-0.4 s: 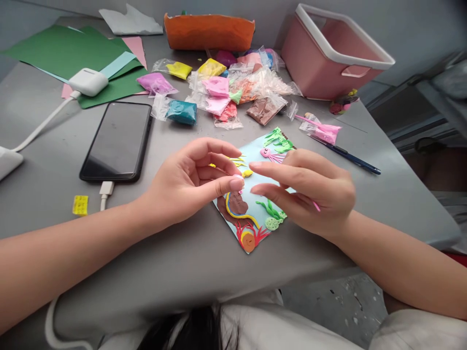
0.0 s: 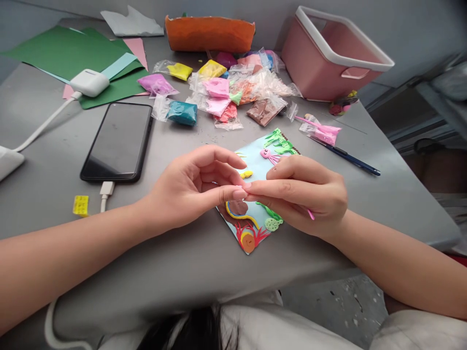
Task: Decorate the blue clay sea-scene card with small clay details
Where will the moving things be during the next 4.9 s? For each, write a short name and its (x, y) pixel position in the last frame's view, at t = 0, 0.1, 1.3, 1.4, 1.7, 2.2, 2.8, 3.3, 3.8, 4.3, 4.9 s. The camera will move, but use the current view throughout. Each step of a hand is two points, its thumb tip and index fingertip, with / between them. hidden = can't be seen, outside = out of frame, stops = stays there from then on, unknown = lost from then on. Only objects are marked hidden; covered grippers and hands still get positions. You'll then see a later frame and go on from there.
pink plastic sculpting tool: (309, 213) (312, 210) (302, 195) (302, 197) (289, 204) (283, 206) (282, 204) (284, 199) (283, 199) (279, 198) (317, 218)
small lump of pink clay: (244, 190) (244, 188) (230, 163) (231, 162) hidden hidden hidden hidden hidden hidden (237, 185)
left hand: (257, 199)/(242, 173) (257, 196)/(240, 174) (238, 164)/(246, 149) (238, 163)/(246, 148) (242, 159)/(239, 164) (240, 164)/(243, 165) (240, 166)/(244, 168) (244, 165)/(242, 167) (250, 165)/(242, 168) (251, 166)/(243, 169) (247, 189)/(251, 162)
right hand: (247, 192)/(246, 198) (250, 190)/(249, 197) (257, 178)/(256, 181) (256, 178)/(253, 181) (246, 193)/(246, 196) (249, 194)/(238, 198) (245, 195)/(240, 198) (330, 210)/(271, 209) (297, 203)/(272, 209) (292, 202)/(269, 209) (286, 230)/(271, 212)

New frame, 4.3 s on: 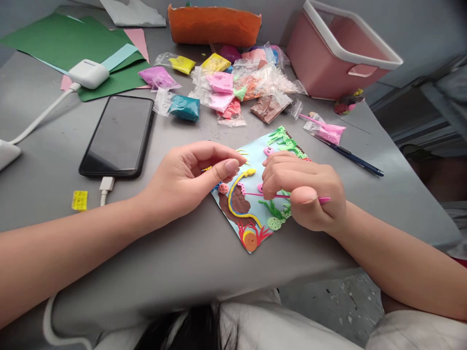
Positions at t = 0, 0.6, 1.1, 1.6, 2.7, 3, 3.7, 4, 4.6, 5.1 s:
pink plastic sculpting tool: (286, 196) (327, 218) (313, 226) (328, 214) (310, 198) (308, 197) (303, 207) (304, 208) (280, 213) (272, 210)
small lump of pink clay: hidden (242, 183) (248, 188) (251, 181) (232, 152) (237, 158) stops
left hand: (258, 163)/(247, 166) (252, 187)/(256, 159) (256, 196)/(257, 169) (251, 183)/(249, 167) (234, 157)/(226, 152) (239, 161)/(232, 158) (246, 160)/(232, 159) stops
right hand: (301, 201)/(274, 208) (295, 229)/(277, 211) (257, 196)/(248, 198) (262, 186)/(263, 194) (279, 182)/(270, 190) (268, 173)/(262, 178) (259, 183)/(249, 188) (259, 183)/(250, 187) (248, 197)/(250, 197) (254, 185)/(239, 192)

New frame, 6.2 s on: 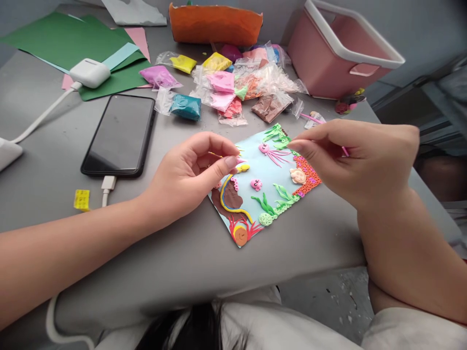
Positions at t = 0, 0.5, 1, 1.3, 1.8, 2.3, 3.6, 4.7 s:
pink plastic sculpting tool: (344, 151) outside (303, 152) (299, 151) (334, 136) (313, 140) (311, 140) (285, 185)
small lump of pink clay: (239, 160) (222, 136) (213, 128) (218, 132) (221, 132) (221, 134) (221, 136) (223, 139)
left hand: (243, 160)/(234, 159) (230, 135)/(213, 134) (220, 124)/(203, 129) (227, 126)/(207, 133) (231, 126)/(209, 134) (230, 130)/(210, 134) (226, 137)/(212, 134) (228, 140)/(215, 138)
right hand: (291, 141)/(299, 151) (395, 81)/(383, 95) (284, 144)/(279, 149) (287, 140)/(277, 150) (348, 107)/(301, 155) (325, 113)/(292, 158) (326, 113)/(293, 159) (297, 192)/(270, 202)

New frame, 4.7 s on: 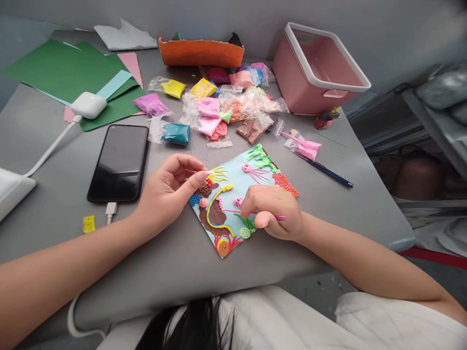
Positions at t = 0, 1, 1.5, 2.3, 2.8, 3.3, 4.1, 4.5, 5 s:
blue clay sea-scene card: (238, 198) (238, 198) (238, 198) (236, 187) (236, 179) stops
pink plastic sculpting tool: (254, 214) hidden hidden (258, 223) (269, 221) (268, 229) (266, 258) (261, 256) (259, 253)
small lump of pink clay: (207, 173) (211, 175) (211, 175) (208, 165) (224, 202) (226, 207) (220, 189) stops
left hand: (211, 175)/(201, 172) (215, 177)/(203, 174) (215, 175)/(204, 173) (216, 166)/(202, 162) (227, 207)/(219, 193) (231, 210)/(224, 198) (225, 192)/(228, 187) stops

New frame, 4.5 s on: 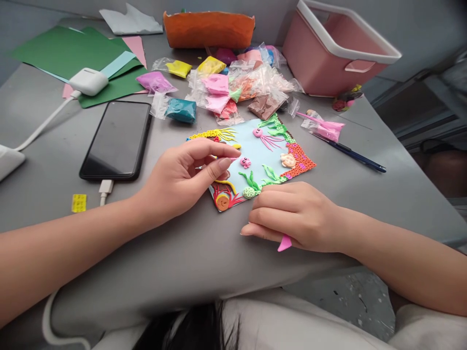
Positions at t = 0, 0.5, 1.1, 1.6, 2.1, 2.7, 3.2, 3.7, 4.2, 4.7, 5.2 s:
pink plastic sculpting tool: (285, 243) (281, 239) (278, 239) (308, 219) (289, 213) (298, 209) (271, 174) (265, 172) (265, 171) (323, 165) (314, 193)
small lump of pink clay: (231, 160) (231, 161) (232, 161) (231, 161) (225, 152) (220, 156) (219, 154) (218, 152) (218, 159) (226, 158) (240, 175)
tiny pink clay ball: hidden hidden hidden (240, 214) (241, 214) (240, 210) (227, 168) (226, 170) (226, 169) hidden hidden
left hand: (242, 161)/(239, 160) (239, 161)/(239, 160) (239, 161)/(240, 162) (244, 162)/(237, 161) (232, 152)/(230, 151) (227, 148)/(222, 148) (223, 145)/(223, 145) (216, 141)/(218, 141) (218, 150)/(216, 151) (229, 152)/(219, 152) (236, 175)/(229, 166)
right hand: (246, 226)/(257, 226) (250, 214)/(244, 219) (252, 216)/(241, 217) (359, 232)/(275, 224) (287, 210)/(270, 224) (299, 203)/(272, 222) (240, 173)/(245, 181) (236, 169)/(242, 180) (237, 167)/(243, 180) (298, 143)/(266, 149) (275, 176)/(255, 169)

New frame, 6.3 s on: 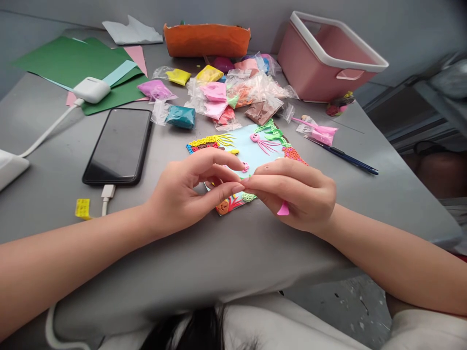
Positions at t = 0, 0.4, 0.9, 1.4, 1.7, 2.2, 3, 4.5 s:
pink plastic sculpting tool: (284, 208) (305, 192) (297, 188) (286, 180) (278, 181) (265, 186) (264, 189) (270, 181)
small lump of pink clay: (242, 182) (229, 167) (229, 167) (232, 177) (223, 165) (232, 183) (225, 176) (230, 168)
left hand: (240, 190)/(240, 174) (232, 164)/(225, 160) (230, 161)/(223, 161) (233, 169)/(230, 167) (235, 158)/(222, 160) (243, 175)/(234, 174) (247, 167)/(230, 168) (236, 163)/(226, 163)
right hand: (256, 185)/(246, 191) (269, 178)/(269, 183) (255, 173)/(255, 177) (253, 171)/(249, 173) (243, 178)/(246, 181) (242, 180)/(241, 184) (244, 181)/(237, 189) (268, 173)/(257, 193)

